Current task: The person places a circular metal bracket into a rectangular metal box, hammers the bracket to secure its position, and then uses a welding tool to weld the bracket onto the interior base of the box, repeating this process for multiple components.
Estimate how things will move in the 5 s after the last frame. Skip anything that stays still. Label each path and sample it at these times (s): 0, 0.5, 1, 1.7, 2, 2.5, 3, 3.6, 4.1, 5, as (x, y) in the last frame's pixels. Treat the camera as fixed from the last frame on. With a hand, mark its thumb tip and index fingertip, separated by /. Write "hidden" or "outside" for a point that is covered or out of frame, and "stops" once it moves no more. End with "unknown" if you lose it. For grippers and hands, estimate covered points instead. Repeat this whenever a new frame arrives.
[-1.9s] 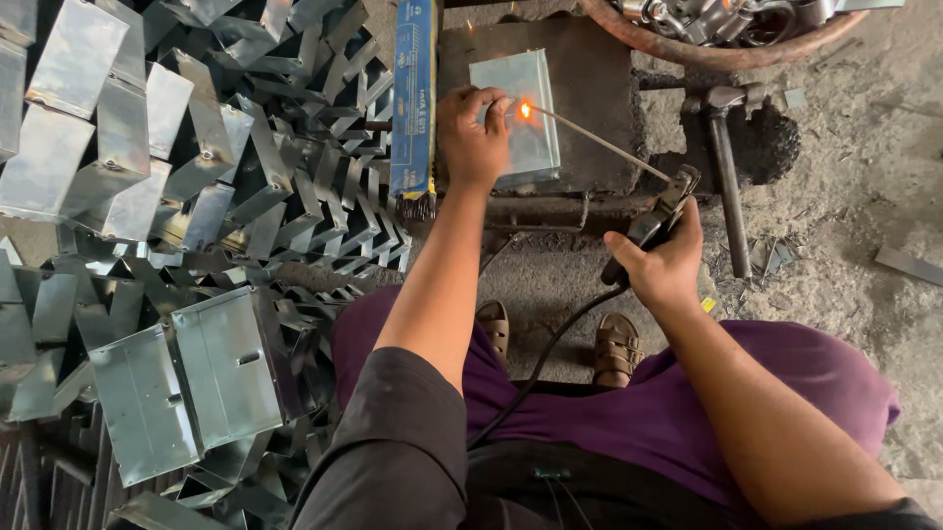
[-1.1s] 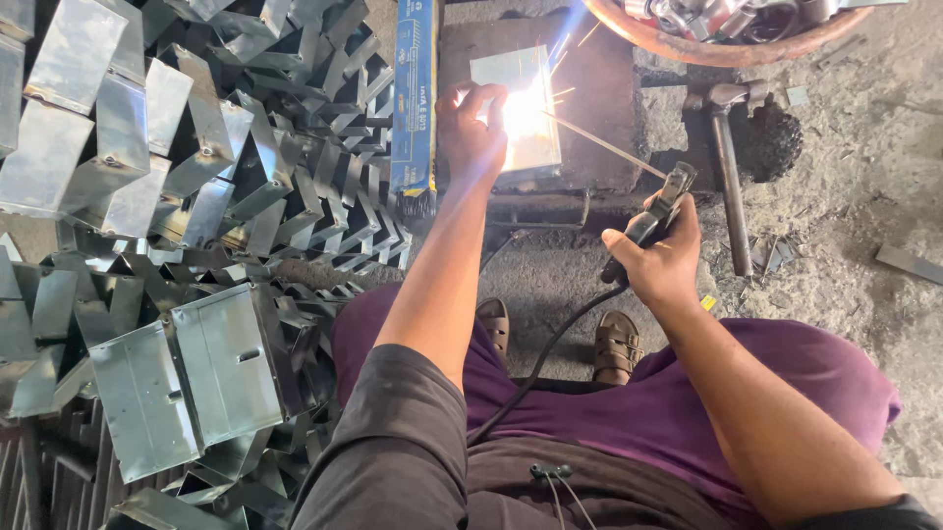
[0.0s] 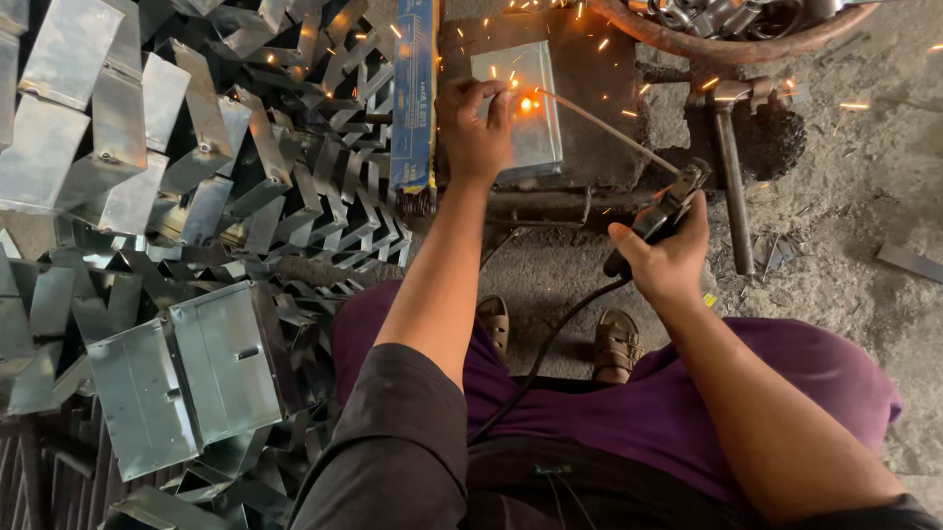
welding electrode holder: (659, 218) (654, 218) (663, 217) (654, 217) (652, 214) (650, 213) (675, 204) (683, 213) (747, 215) (704, 197)
rectangular slotted metal box: (520, 113) (522, 112) (524, 112) (524, 112) (524, 111) (523, 112) (522, 109) (509, 118) (522, 137) (550, 121)
circular metal bracket: (516, 103) hidden hidden (518, 103) (518, 102) (517, 100) (517, 98) (508, 102) (518, 107) (546, 109)
left hand: (506, 96)/(502, 90) (506, 95)/(500, 92) (509, 93)/(503, 91) (511, 97)/(500, 94) (510, 94)/(492, 81) (505, 94)/(502, 89) (509, 97)/(504, 97) (564, 167)/(481, 136) (463, 194)/(538, 186) (483, 180)/(467, 78)
right hand: (616, 226)/(661, 205) (610, 231)/(652, 206) (620, 225)/(660, 198) (612, 227)/(651, 203) (612, 226)/(650, 201) (608, 227)/(647, 201) (632, 211)/(676, 191) (642, 212)/(686, 194) (712, 202)/(769, 180) (670, 206)/(701, 174)

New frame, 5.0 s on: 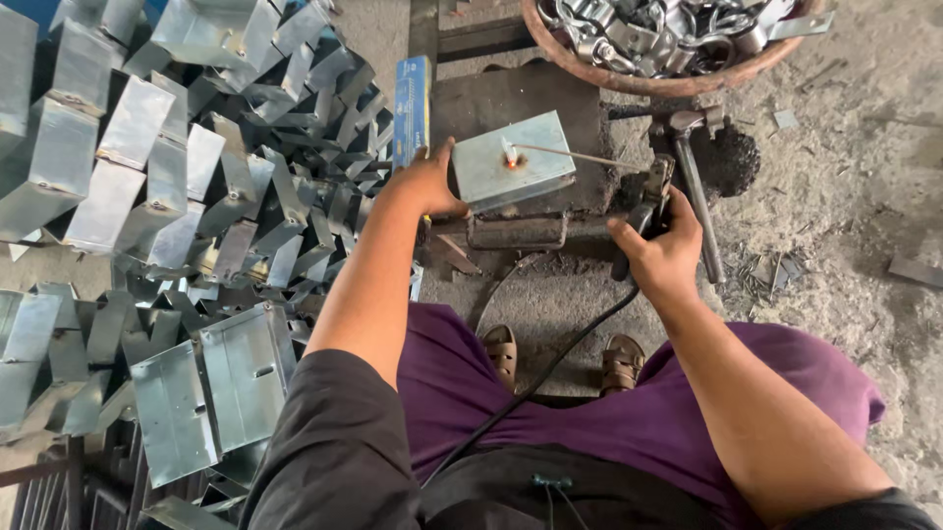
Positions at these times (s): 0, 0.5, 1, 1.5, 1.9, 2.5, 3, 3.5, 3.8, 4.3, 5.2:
welding electrode holder: (644, 211) (643, 216) (648, 212) (646, 214) (648, 211) (572, 254) (553, 276) (541, 263) (541, 262) (542, 260) (599, 193)
left hand: (463, 217)/(444, 135) (462, 216)/(446, 136) (462, 213)/(447, 138) (462, 212)/(449, 137) (466, 209)/(452, 133) (593, 326)/(583, 297) (596, 307)/(596, 290) (600, 310)/(600, 290) (601, 310)/(601, 287) (601, 312)/(600, 286) (574, 286)/(566, 252)
right hand: (614, 221)/(640, 192) (614, 220)/(640, 192) (617, 222)/(640, 193) (617, 223)/(641, 195) (616, 222)/(640, 192) (559, 277)/(585, 225) (516, 303)/(508, 263) (506, 297)/(493, 260) (507, 294)/(496, 256) (510, 293)/(499, 254) (586, 211)/(596, 204)

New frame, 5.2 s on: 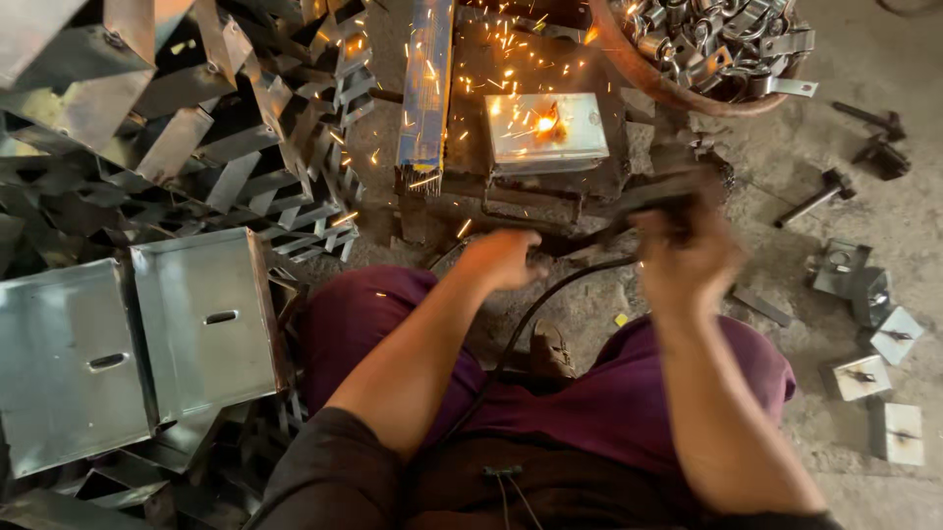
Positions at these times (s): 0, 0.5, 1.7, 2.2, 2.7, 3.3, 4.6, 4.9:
welding electrode holder: (663, 199) (758, 398) hidden hidden hidden hidden hidden hidden
rectangular slotted metal box: (545, 132) (551, 137) outside hidden hidden hidden hidden hidden
rectangular slotted metal box: (206, 322) (206, 322) (206, 322) (206, 322) (177, 329) (527, 258) (559, 229) (557, 240)
left hand: (546, 277)/(536, 243) (496, 186)/(496, 83) (604, 268)/(616, 211) (117, 233)/(39, 227) (249, 274)/(199, 275) (455, 212)/(466, 229) (495, 205)/(506, 197) (675, 152)/(666, 144)
right hand: (644, 210)/(651, 207) (790, 392)/(766, 382) (827, 375)/(787, 386) (660, 229)/(645, 241) (625, 232)/(622, 239) (621, 243)/(617, 249) (570, 270)/(569, 258) (545, 280)/(553, 245)

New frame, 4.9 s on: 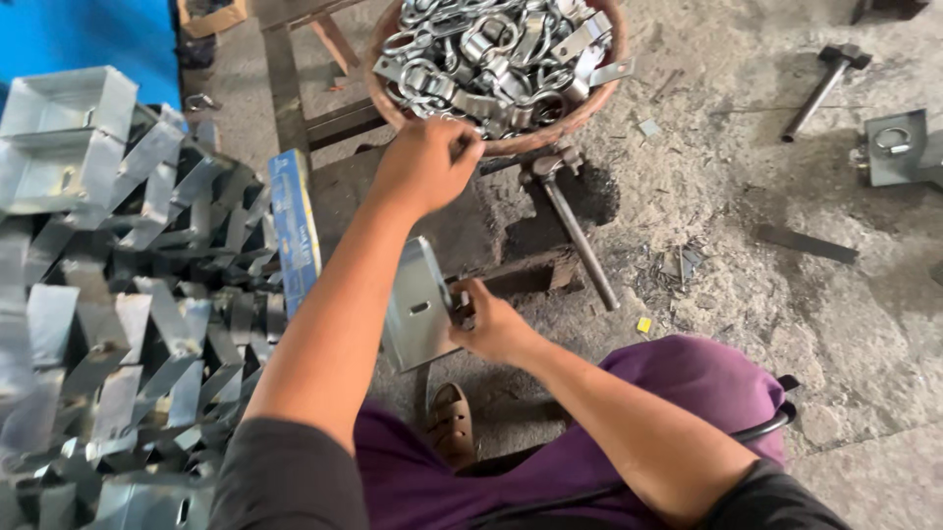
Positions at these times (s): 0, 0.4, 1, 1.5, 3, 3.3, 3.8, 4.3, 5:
rectangular slotted metal box: (415, 306) (363, 263) (411, 312) (411, 312) (411, 301) (412, 301) (415, 298) (336, 281) (395, 255)
circular metal bracket: hidden hidden (377, 164) (386, 276) (411, 266) (411, 266) (415, 265) (333, 230) (390, 230)
metal-handled hammer: (570, 221) (570, 221) (570, 221) (570, 221) (433, 378) (353, 519) (398, 370) (484, 260) (467, 267)
left hand: (478, 149)/(472, 143) (546, 63)/(504, 42) (364, 169)/(374, 172) (374, 256)/(372, 256) (403, 239)/(398, 236) (405, 243)/(399, 236) (395, 244)/(388, 229) (365, 274)/(351, 283) (396, 230)/(394, 226)
right hand: (450, 334)/(455, 289) (449, 326)/(461, 259) (490, 236)/(500, 215) (523, 275)/(538, 238) (520, 400)/(535, 388) (547, 441)/(533, 412) (515, 353)/(531, 353) (594, 257)/(601, 232) (714, 271)/(725, 241)

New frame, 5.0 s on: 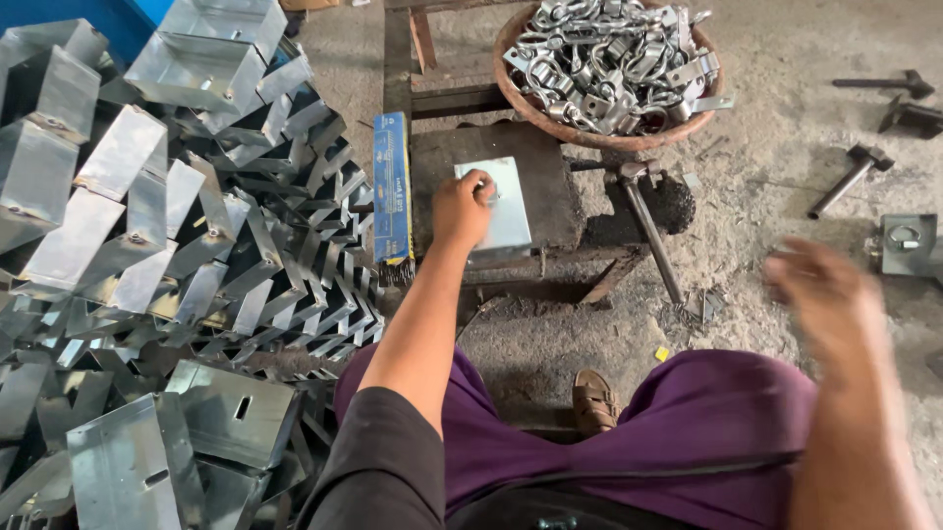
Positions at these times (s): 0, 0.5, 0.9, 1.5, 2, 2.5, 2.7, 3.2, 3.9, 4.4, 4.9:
welding electrode holder: hidden hidden hidden (617, 247) (598, 253) (590, 256) (589, 258) (584, 256) (598, 251) (608, 237) (635, 255)
circular metal bracket: (485, 188) (493, 188) (495, 187) (488, 187) (491, 185) (492, 185) (492, 185) (491, 187) (489, 189) (488, 191) (504, 219)
left hand: (490, 190)/(489, 186) (492, 185)/(489, 177) (488, 183)/(487, 176) (482, 183)/(478, 176) (484, 181)/(481, 175) (483, 180)/(481, 174) (485, 182)/(481, 175) (479, 180)/(479, 177) (479, 184)/(477, 178) (493, 217)/(449, 201) (472, 230)/(446, 227)
right hand: (775, 274)/(786, 253) (800, 433)/(797, 411) (903, 294)/(929, 275) (581, 265)/(618, 245) (567, 266)/(597, 245) (561, 268)/(590, 253) (560, 269)/(591, 254) (556, 270)/(587, 253) (562, 262)/(593, 240) (571, 250)/(600, 228) (598, 255)/(634, 243)

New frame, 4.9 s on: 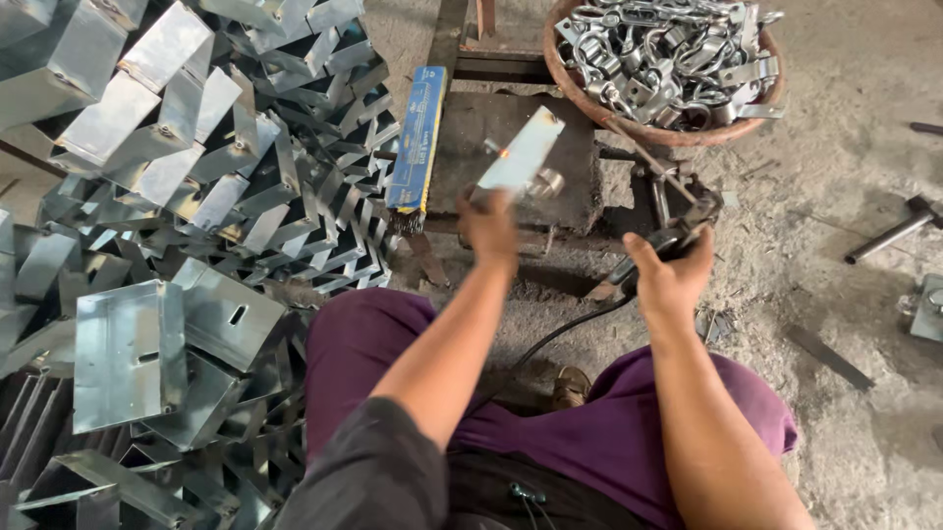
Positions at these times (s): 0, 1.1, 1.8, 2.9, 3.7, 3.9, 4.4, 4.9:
welding electrode holder: (666, 243) (666, 223) (654, 226) (659, 226) (669, 235) (676, 220) (560, 271) (549, 259)
rectangular slotted metal box: (519, 159) (538, 173) (551, 169) (556, 165) (563, 163) (564, 171) stops
circular metal bracket: (542, 183) (542, 163) hidden hidden hidden (567, 162) (567, 162) hidden
left hand: (508, 185)/(483, 180) (480, 211)/(482, 140) (491, 204)/(495, 141) (492, 197)/(495, 143) (525, 200)/(508, 145) (570, 269)/(554, 253) (586, 325)/(589, 310) (593, 315)/(595, 305)
right hand: (628, 235)/(668, 231) (637, 231)/(657, 218) (627, 229)/(652, 211) (637, 226)/(652, 211) (661, 213)/(675, 203) (662, 227)/(692, 193) (544, 276)/(557, 238) (538, 276)/(544, 237)

